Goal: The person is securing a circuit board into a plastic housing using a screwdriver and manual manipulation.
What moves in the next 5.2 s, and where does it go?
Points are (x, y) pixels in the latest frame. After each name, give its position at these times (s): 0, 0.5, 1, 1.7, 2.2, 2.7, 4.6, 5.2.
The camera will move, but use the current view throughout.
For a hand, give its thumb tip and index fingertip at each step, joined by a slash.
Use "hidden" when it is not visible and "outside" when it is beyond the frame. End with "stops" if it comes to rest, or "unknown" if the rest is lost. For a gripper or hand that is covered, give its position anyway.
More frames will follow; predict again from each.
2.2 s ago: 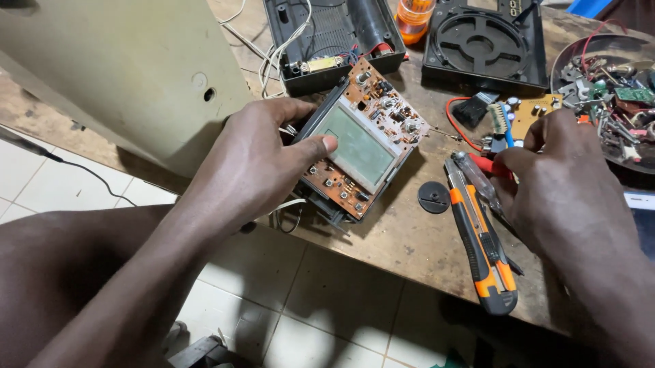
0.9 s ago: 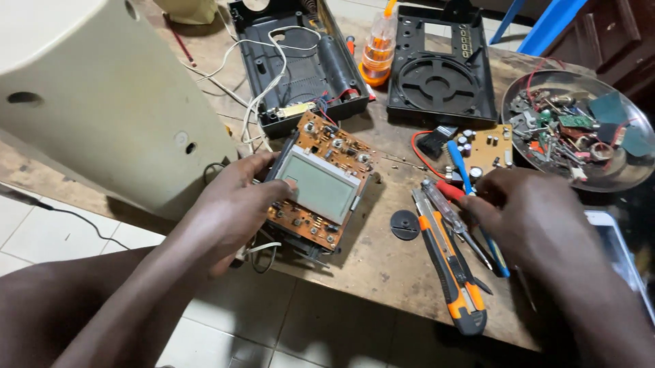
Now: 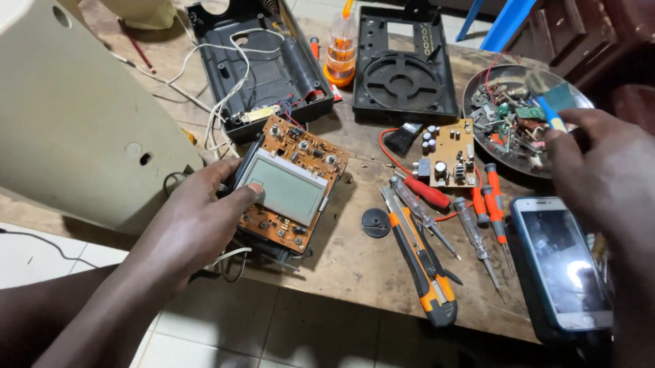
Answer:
radio circuit board with LCD on black chassis: (290, 190) (288, 190) (288, 189) (286, 188) (287, 189) (283, 188) (301, 182) (278, 187)
blue toothbrush: (550, 112) (509, 85) stops
yellow circuit board: (448, 153) (448, 153) (459, 139) (520, 124) stops
orange and black utility knife: (420, 259) (420, 259) (420, 259) (420, 259) (420, 259) (491, 276) hidden hidden
left hand: (254, 185)/(267, 170) (257, 185)/(268, 167) (257, 186)/(271, 167) (254, 185)/(260, 165) (258, 186)/(267, 165) (260, 193)/(267, 172) (282, 185)/(263, 150) (250, 182)/(253, 164)
right hand: (553, 130)/(558, 116) (469, 168)/(478, 140) (449, 174)/(463, 145) (518, 143)/(538, 123) (429, 225)/(451, 242) (500, 323)/(508, 287) unknown

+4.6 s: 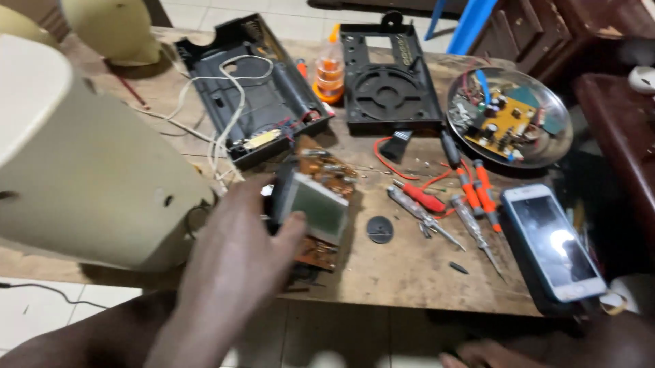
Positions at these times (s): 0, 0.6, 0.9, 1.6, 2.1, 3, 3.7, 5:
radio circuit board with LCD on black chassis: (313, 210) (289, 215) (279, 218) (299, 209) (300, 211) stops
black-handled screwdriver: (450, 150) (450, 150) (450, 150) (445, 142) (470, 192) (377, 255) (374, 258) (370, 256)
left hand: (297, 216)/(272, 183) (265, 216)/(262, 195) (269, 218)/(262, 193) (268, 215)/(276, 201) (277, 213)/(262, 192) (282, 217)/(261, 200) stops

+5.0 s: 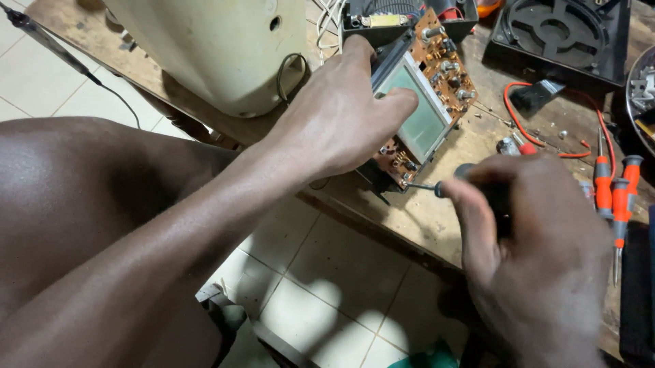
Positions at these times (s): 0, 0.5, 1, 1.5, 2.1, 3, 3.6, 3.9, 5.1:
radio circuit board with LCD on black chassis: (418, 107) (419, 108) (423, 105) (418, 101) (407, 100) (415, 90) stops
black-handled screwdriver: (466, 193) (462, 199) (455, 191) (613, 159) (524, 82) (444, 151) (433, 166) (455, 158) (473, 166)
left hand: (400, 92)/(372, 75) (397, 92)/(372, 70) (397, 92)/(377, 85) (395, 89)/(379, 78) (370, 66)/(371, 55) (381, 89)/(377, 59) (382, 89)/(374, 57) (382, 89)/(374, 59) (366, 130)/(376, 49)
right hand: (449, 185)/(469, 179) (448, 188)/(464, 194) (449, 190)/(451, 179) (551, 157)/(569, 164) (508, 107)/(519, 111) (379, 127)/(403, 174) (377, 130)/(399, 182) (376, 129)/(414, 179) (384, 155)/(436, 178)

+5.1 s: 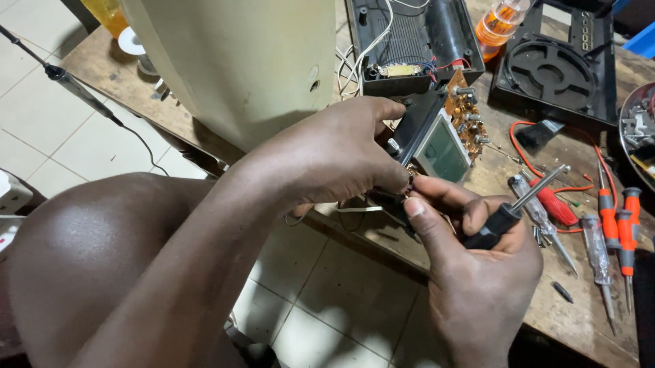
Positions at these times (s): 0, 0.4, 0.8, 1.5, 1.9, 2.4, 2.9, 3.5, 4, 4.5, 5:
black-handled screwdriver: (504, 219) (488, 230) (512, 220) (508, 198) (499, 174) (498, 172) (491, 208) (473, 208) (498, 212) (507, 216) (510, 205)
left hand: (401, 185)/(399, 105) (402, 161)/(405, 111) (404, 163)/(406, 116) (409, 177)/(401, 112) (407, 178)/(405, 117) (409, 174)/(400, 112) (418, 172)/(402, 109) (416, 175)/(405, 113) (420, 178)/(413, 115) (427, 182)/(414, 116) (443, 188)/(421, 116)
right hand: (417, 206)/(469, 229) (421, 198)/(453, 237) (420, 194)/(478, 221) (419, 192)/(472, 214) (416, 194)/(473, 198) (437, 188)/(473, 189) (480, 225)/(510, 204) (468, 218)/(490, 200) (491, 210)/(522, 193) (504, 221)/(505, 245) (522, 226)/(530, 220)

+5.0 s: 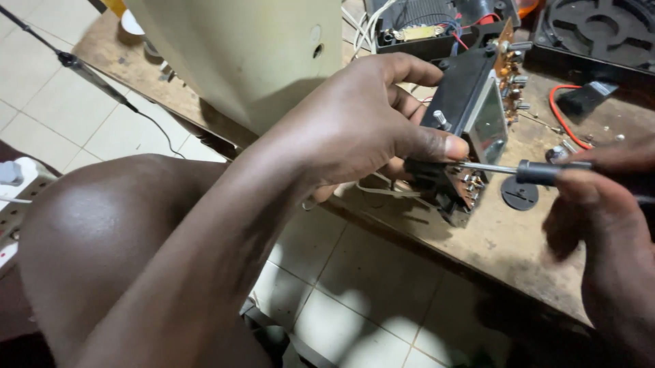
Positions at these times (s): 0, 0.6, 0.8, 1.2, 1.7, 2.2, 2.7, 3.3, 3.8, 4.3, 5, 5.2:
radio circuit board with LCD on black chassis: (474, 118) (471, 118) (472, 115) (469, 115) (473, 119) (472, 121) (460, 118) (454, 123) (461, 120) (463, 119) (455, 124) (455, 123)
black-handled screwdriver: (548, 174) (547, 177) (541, 177) (565, 172) (544, 183) (613, 189) (644, 144) outside (579, 108) (617, 106) outside outside
left hand: (465, 154)/(441, 75) (462, 152)/(433, 91) (466, 151)/(453, 108) (467, 151)/(445, 103) (459, 152)/(425, 89) (484, 98)/(424, 91) (452, 78)/(420, 87) (445, 88)/(405, 80) (447, 91)/(411, 79) (457, 96)/(428, 26) (446, 100)/(446, 56) (453, 84)/(442, 54)
right hand: (562, 198)/(573, 191) (555, 194)/(569, 164) (565, 161)/(573, 165) (555, 172)/(583, 148) (547, 200)/(549, 161) (590, 186)/(597, 169) (649, 156)/(628, 163) (616, 166)/(631, 170) (580, 135)/(579, 130) (578, 134)/(579, 136) (576, 159)/(639, 177) (570, 159)/(642, 174)

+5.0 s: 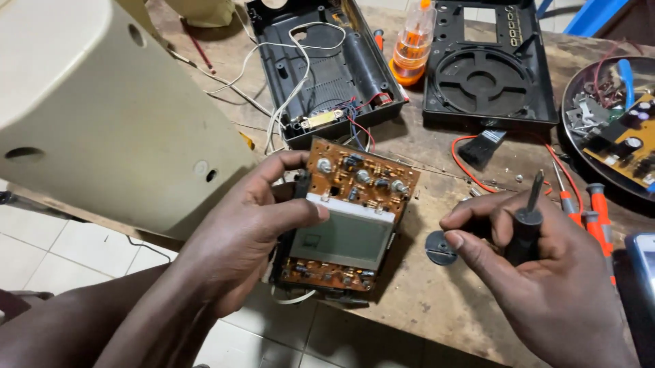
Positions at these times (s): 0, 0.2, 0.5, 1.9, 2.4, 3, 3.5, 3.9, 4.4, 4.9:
black-handled screwdriver: (526, 225) (525, 223) (519, 224) (491, 236) (485, 239) (423, 295) (421, 304) (427, 286) (408, 312) (416, 280)
left hand: (323, 212)/(327, 162) (326, 197)/(322, 162) (324, 194)/(323, 162) (310, 163)/(317, 170) (315, 166)/(325, 168) (329, 217)/(335, 156) (334, 219)/(341, 158) (331, 219)/(341, 158) (327, 216)/(338, 158) (327, 259)/(312, 148)
right hand: (460, 234)/(507, 249) (454, 236)/(507, 249) (444, 238)/(492, 247) (427, 244)/(468, 258) (424, 245)/(462, 261) (363, 283)/(404, 322) (358, 279)/(398, 325) (359, 277)/(405, 317) (352, 281)/(387, 331) (358, 276)/(400, 311)

